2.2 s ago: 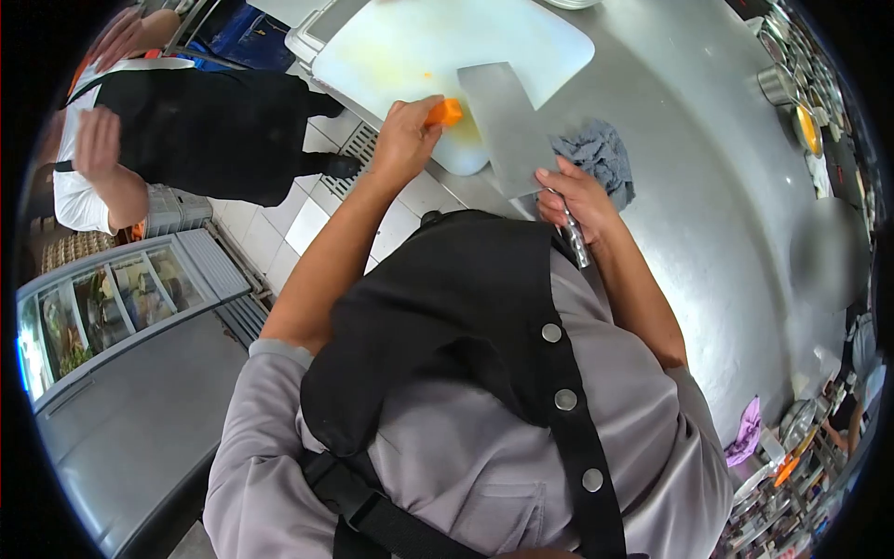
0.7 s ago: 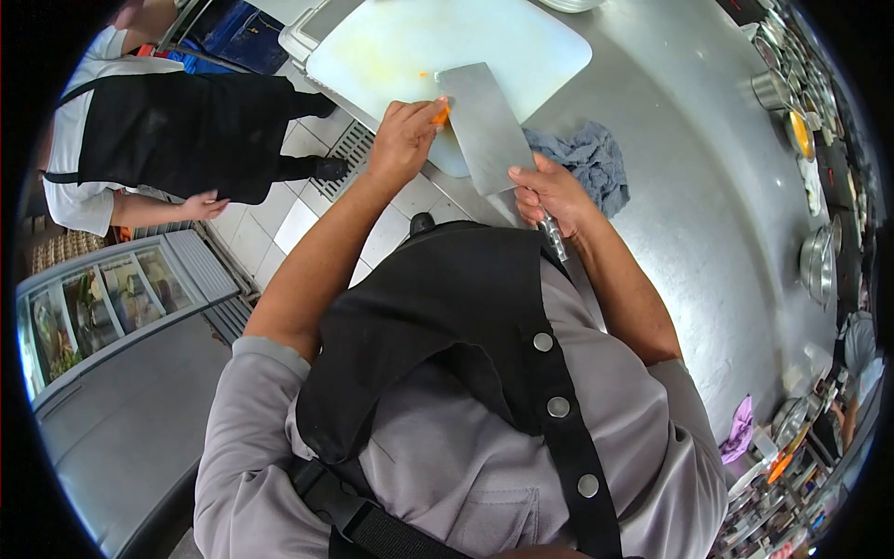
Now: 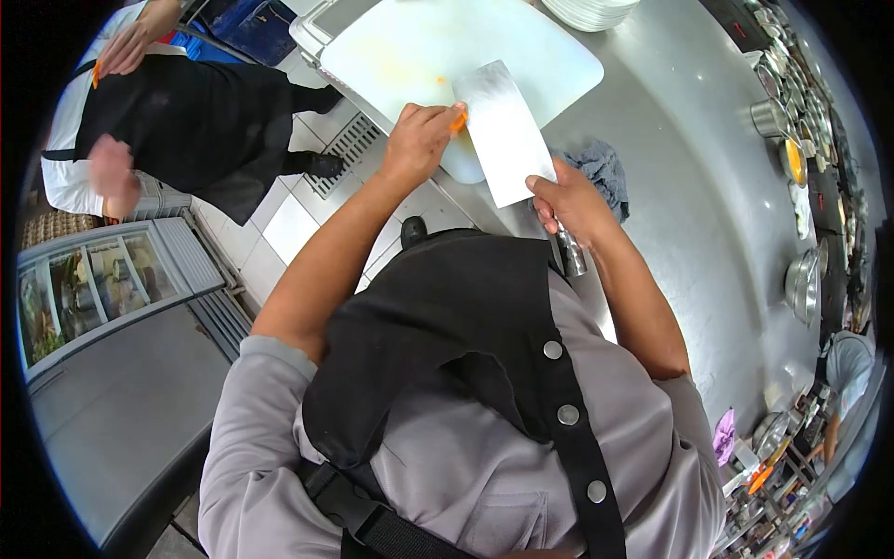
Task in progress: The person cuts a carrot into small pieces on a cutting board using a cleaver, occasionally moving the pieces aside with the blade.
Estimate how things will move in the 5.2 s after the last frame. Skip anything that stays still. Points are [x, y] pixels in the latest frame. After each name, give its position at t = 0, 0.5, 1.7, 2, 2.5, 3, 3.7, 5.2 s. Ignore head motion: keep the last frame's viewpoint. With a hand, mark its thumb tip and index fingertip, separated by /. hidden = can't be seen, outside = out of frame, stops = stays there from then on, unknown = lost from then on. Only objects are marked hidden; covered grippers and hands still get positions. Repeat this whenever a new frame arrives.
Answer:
steel cleaver: [510, 147] [519, 134] [545, 155] [514, 164] [488, 161] [506, 146] [441, 100] [453, 86]
carrot chunk: [457, 122] [453, 117] [439, 107] [445, 113] [442, 67] [434, 65] [441, 75] [429, 76]
small carrot slice: hidden [482, 100] [551, 91] [568, 90] stops
left hand: [449, 133]/[465, 105] [452, 132]/[446, 94] [406, 23]/[416, 3] [428, 100]/[464, 91] [425, 63]/[434, 50] [421, 65]/[424, 53] [426, 89]/[419, 79] [424, 87]/[426, 68]
right hand: [528, 179]/[525, 181] [536, 167]/[533, 165] [549, 201]/[546, 197] [510, 203]/[509, 194] [482, 211]/[485, 210] [511, 194]/[508, 182] [478, 169]/[481, 155] [478, 120]/[484, 126]

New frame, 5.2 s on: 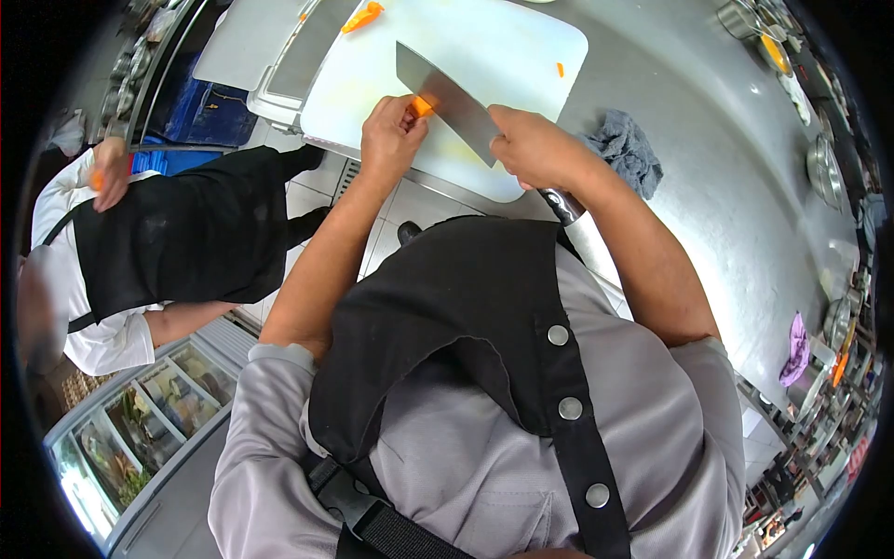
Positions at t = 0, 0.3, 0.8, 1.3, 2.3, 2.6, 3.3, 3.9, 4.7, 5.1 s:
steel cleaver: [458, 112] [459, 111] [457, 109] [451, 101] [483, 129] [473, 118] [524, 142] [513, 105] [535, 130] [551, 141]
carrot chunk: [420, 105] [418, 107] [418, 110] [417, 107] [418, 104] [418, 105] [389, 78] stops
small carrot slice: [560, 68] [560, 68] [560, 68] [560, 68] [560, 68] [560, 68] [560, 68] [484, 104] [466, 115] [466, 115]
left hand: [421, 118]/[414, 98] [420, 118]/[419, 98] [414, 120]/[416, 103] [415, 118]/[415, 99] [414, 116]/[416, 98] [415, 116]/[417, 99] [496, 129]/[499, 121] [459, 135]/[461, 117] [360, 94]/[346, 56] [353, 103]/[339, 85]
right hand: [499, 140]/[506, 142] [500, 139]/[504, 139] [498, 143]/[498, 144] [488, 138]/[492, 138] [514, 165]/[507, 162] [498, 154]/[493, 152] [549, 183]/[538, 172] [562, 159]/[561, 140] [564, 178]/[556, 160] [573, 188]/[576, 181]

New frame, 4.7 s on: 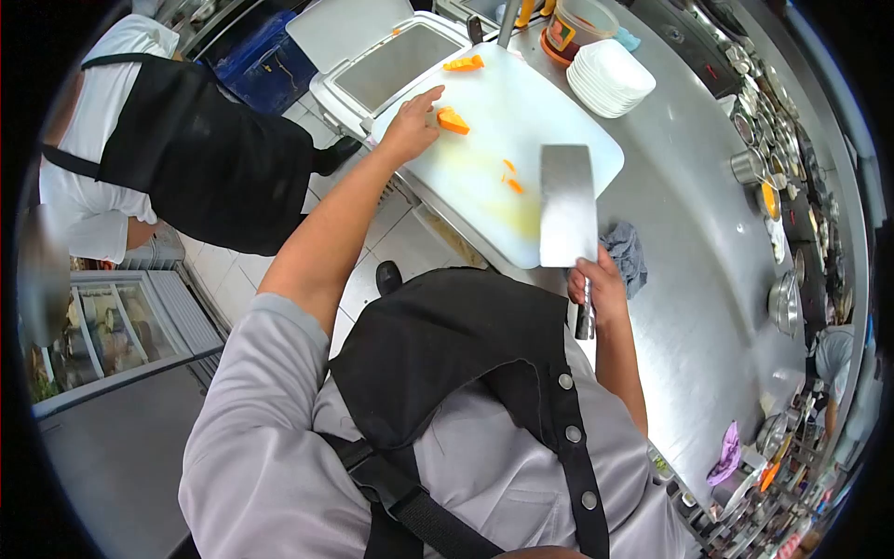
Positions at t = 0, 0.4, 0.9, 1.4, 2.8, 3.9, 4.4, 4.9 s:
steel cleaver: [568, 217] [573, 230] [558, 232] [535, 232] [558, 230] [558, 224] [572, 214] [497, 184]
carrot chunk: [453, 122] [453, 122] [453, 122] [453, 122] [447, 130] [434, 137] [442, 140] [446, 140]
left hand: [435, 127]/[441, 90] [427, 132]/[422, 111] [391, 203]/[400, 215] [346, 249]/[350, 248] [438, 142]/[448, 113] [424, 148]/[431, 130] [430, 151]/[437, 134] [432, 152]/[441, 135]
right hand: [579, 261]/[575, 246] [579, 272]/[581, 268] [552, 274]/[555, 266] [516, 270]/[521, 267] [547, 267]/[549, 262] [546, 259]/[548, 254] [566, 250]/[564, 244] [508, 220]/[506, 207]

